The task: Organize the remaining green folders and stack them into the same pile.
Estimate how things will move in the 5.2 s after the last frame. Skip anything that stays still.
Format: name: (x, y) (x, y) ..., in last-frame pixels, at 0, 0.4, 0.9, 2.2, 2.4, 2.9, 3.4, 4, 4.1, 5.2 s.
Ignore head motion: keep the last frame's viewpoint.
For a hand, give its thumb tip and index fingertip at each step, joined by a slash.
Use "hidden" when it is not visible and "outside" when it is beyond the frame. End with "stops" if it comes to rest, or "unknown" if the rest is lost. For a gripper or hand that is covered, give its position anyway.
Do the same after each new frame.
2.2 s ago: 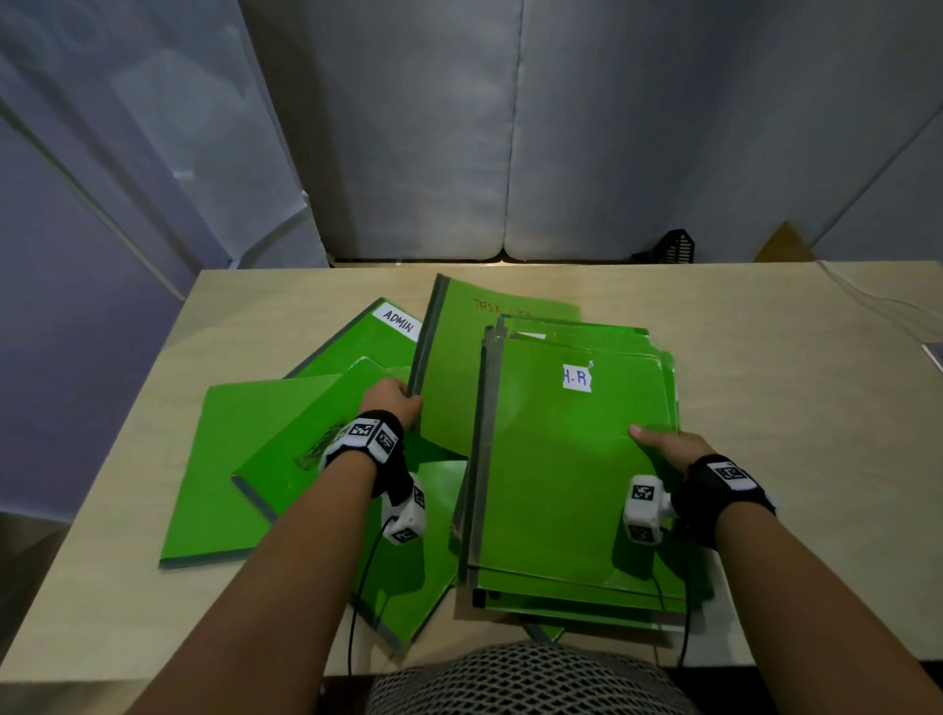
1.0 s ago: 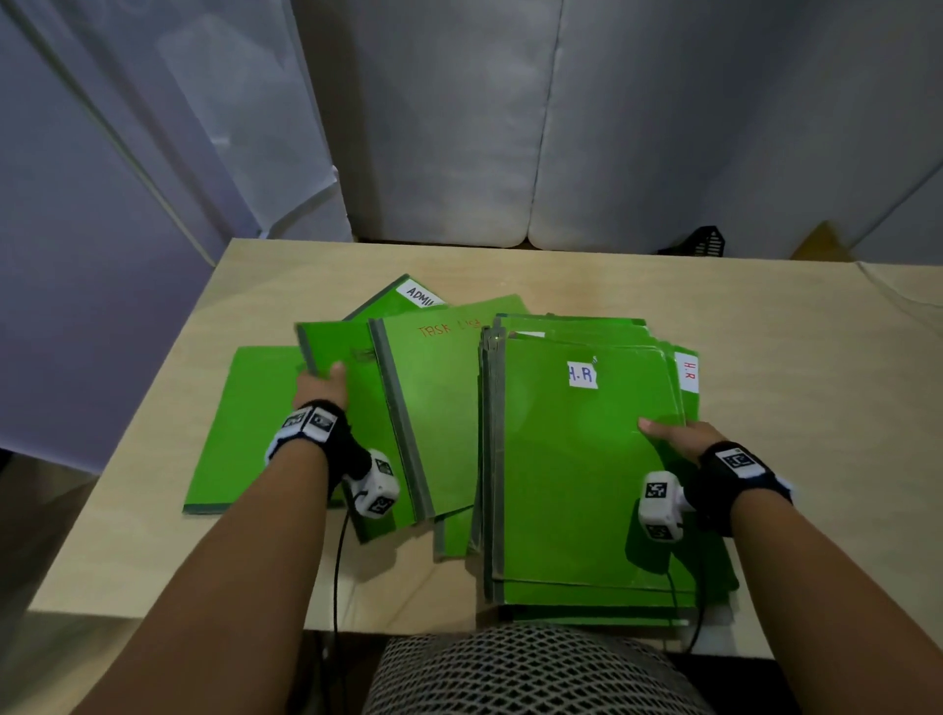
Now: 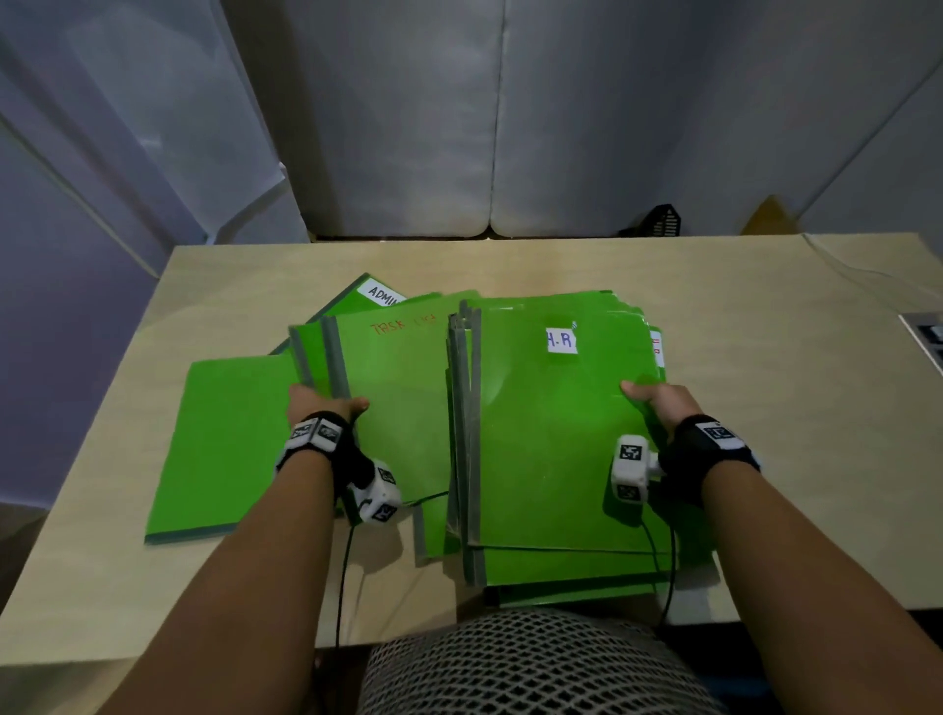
pile of green folders: (560, 435) (546, 422) (566, 484) (551, 435) stops
green folder marked Task List: (401, 401) (420, 285) (526, 347) (550, 419) stops
plain green folder: (233, 442) (233, 442) (233, 442) (290, 409) (294, 403) (302, 360) (310, 317) (353, 345) (360, 343) (360, 302)
green folder labelled ADMIN: (354, 302) (354, 302) (354, 302) (354, 302) (354, 302) (354, 302) (354, 302) (354, 302) (354, 302) (261, 404)
left hand: (370, 399)/(304, 396) (354, 252)/(349, 211) (444, 279)/(443, 257) (281, 457)/(221, 481) (224, 472)/(231, 474) unknown
right hand: (613, 387)/(639, 402) (608, 391)/(631, 411) (645, 356)/(639, 390) (590, 394)/(627, 412) (590, 394)/(625, 413) (592, 395)/(629, 416) (592, 395)/(630, 414) (592, 396)/(631, 421) (592, 398)/(631, 426) (585, 394)/(631, 420)

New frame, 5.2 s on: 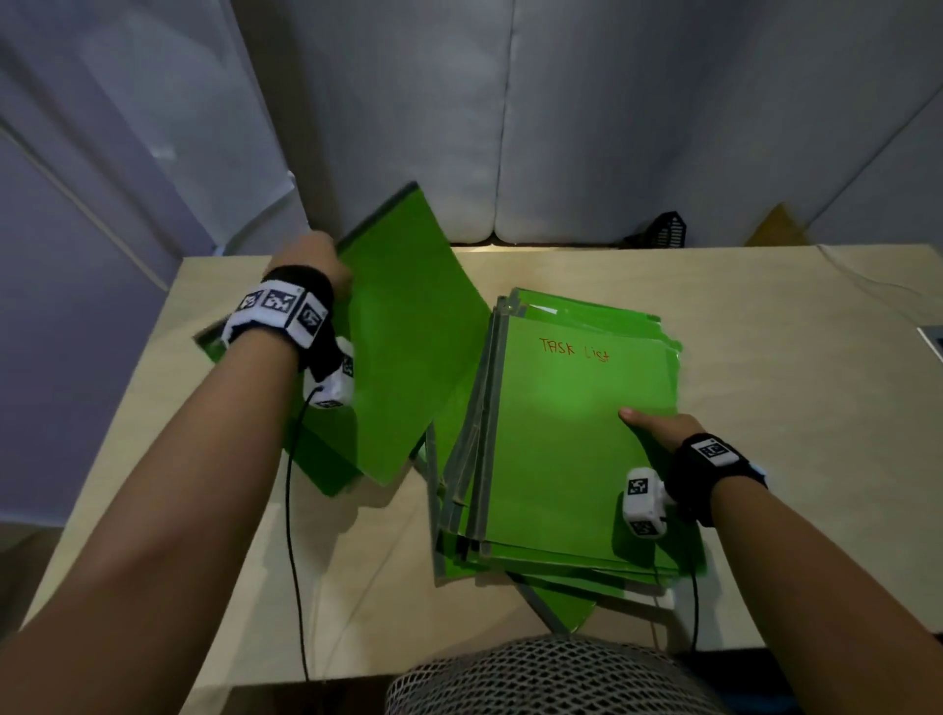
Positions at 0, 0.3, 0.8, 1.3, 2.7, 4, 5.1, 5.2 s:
pile of green folders: (567, 450) (567, 452) (563, 445) (574, 428) (585, 433) (583, 442) (585, 421) (577, 409)
plain green folder: (395, 327) (432, 164) (549, 419) (582, 415) (590, 418) hidden hidden hidden
green folder labelled ADMIN: (317, 450) (411, 359) hidden hidden hidden hidden hidden hidden
glossy green folder: (446, 442) (446, 442) (446, 442) (462, 397) (505, 173) (613, 401) (625, 415) (615, 410)
long green folder with gray spine: (563, 607) (563, 607) (563, 607) (563, 607) (432, 373) (566, 550) hidden hidden
left hand: (340, 283)/(323, 270) (373, 146)/(355, 119) (490, 408)/(456, 391) (447, 412)/(404, 421) (441, 119)/(402, 99) (495, 379)/(492, 390) (541, 370)/(489, 377) (535, 364)/(507, 378)
right hand: (610, 411)/(654, 436) (613, 408)/(650, 433) (631, 381)/(650, 414) (622, 393)/(660, 413) (637, 403)/(666, 427) (642, 411)/(685, 428) (628, 397)/(649, 400) (626, 388)/(643, 384)

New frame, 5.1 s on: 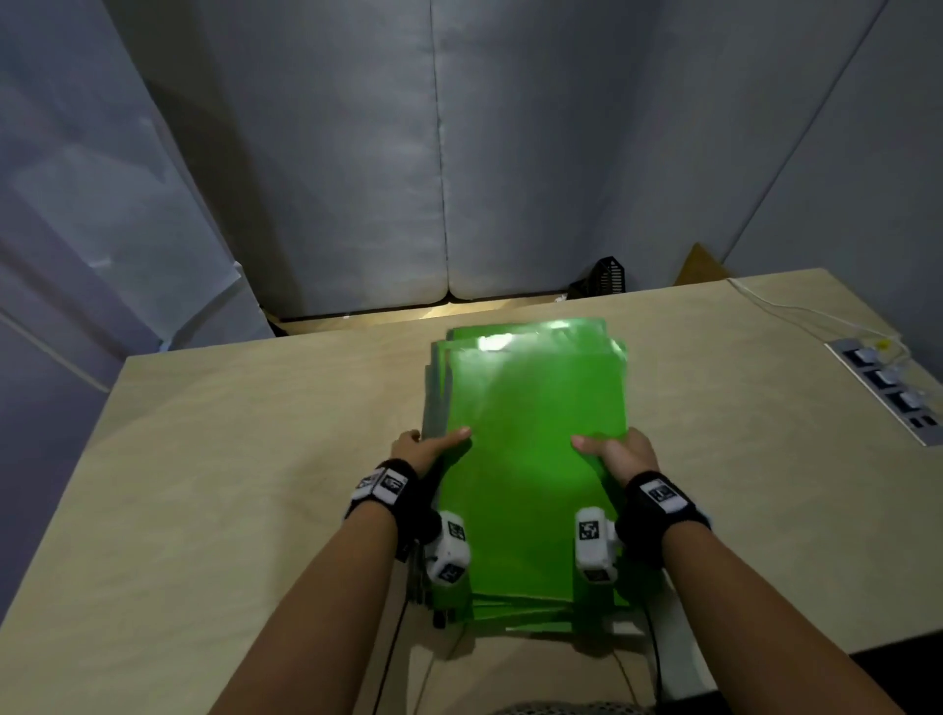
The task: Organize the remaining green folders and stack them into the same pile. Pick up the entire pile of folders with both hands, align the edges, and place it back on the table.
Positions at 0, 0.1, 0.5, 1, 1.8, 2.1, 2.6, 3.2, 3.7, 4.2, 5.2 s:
pile of green folders: (528, 472) (519, 461) (487, 480) (588, 478) (537, 484) (538, 476) (547, 490) (548, 479) (508, 407) (494, 337) (509, 355)
glossy green folder: (530, 472) (519, 464) (487, 480) (593, 476) (541, 476) (542, 470) (551, 475) hidden hidden hidden hidden
green folder with red H.R label: hidden hidden (613, 428) (613, 428) (419, 446) (415, 423) (423, 281) (549, 462) (510, 410) (492, 368) (501, 399)
left hand: (476, 428)/(434, 439) (469, 424)/(450, 438) (445, 436)/(425, 448) (517, 432)/(478, 441) (423, 489)/(395, 477) (383, 399)/(374, 389) (370, 282)/(363, 277) (492, 455)/(450, 438) (456, 389)/(453, 400) (440, 376)/(419, 331) (393, 284)/(411, 250)
right hand: (561, 444)/(588, 442) (559, 435)/(583, 427) (539, 444)/(576, 448) (645, 428)/(671, 460) (590, 423)/(622, 461) (593, 421)/(621, 463) (598, 420)/(627, 463) (587, 426)/(624, 462) (559, 367)/(579, 379) (549, 364)/(577, 329) (622, 261)/(604, 262)

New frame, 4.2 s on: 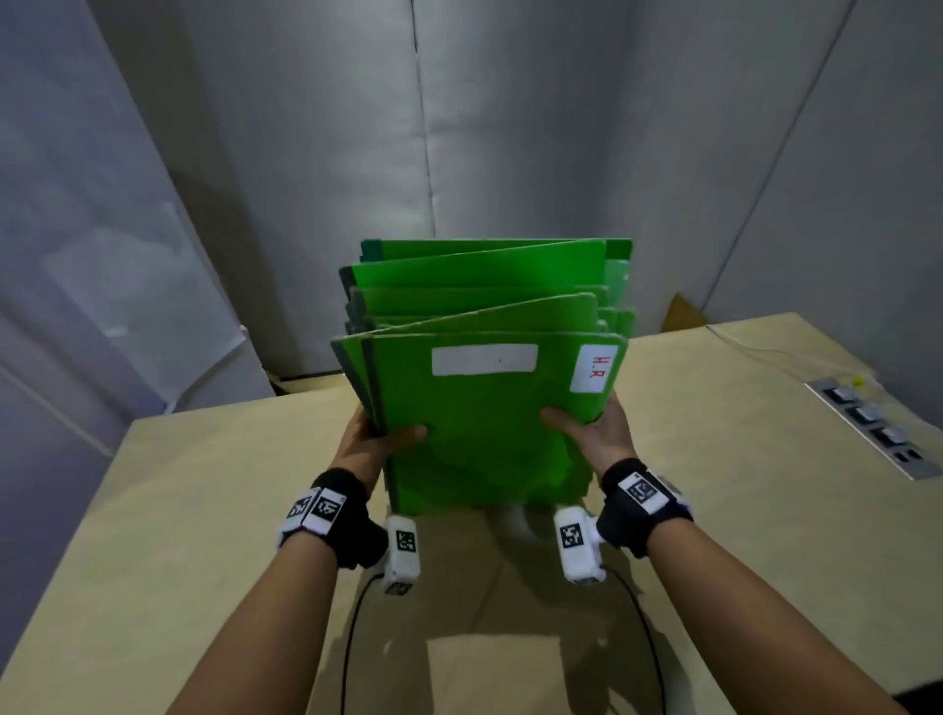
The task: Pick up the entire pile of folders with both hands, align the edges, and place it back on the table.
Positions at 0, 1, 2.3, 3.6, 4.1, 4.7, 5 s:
pile of green folders: (486, 391) (499, 407) (497, 397) (492, 392) (498, 391) (496, 392) (509, 382)
green folder with red H.R label: (486, 420) (494, 449) (492, 444) (489, 438) (492, 435) (491, 433) (508, 407)
left hand: (437, 429)/(416, 388) (391, 346)/(408, 315) (405, 349)/(417, 342) (393, 370)/(406, 347) (430, 483)/(411, 430) (434, 483)/(413, 437) (466, 461)/(429, 437)
right hand: (539, 415)/(564, 381) (595, 320)/(581, 320) (611, 338)/(587, 338) (590, 359)/(588, 353) (542, 476)/(578, 434) (541, 476)/(576, 441) (565, 454)/(595, 430)

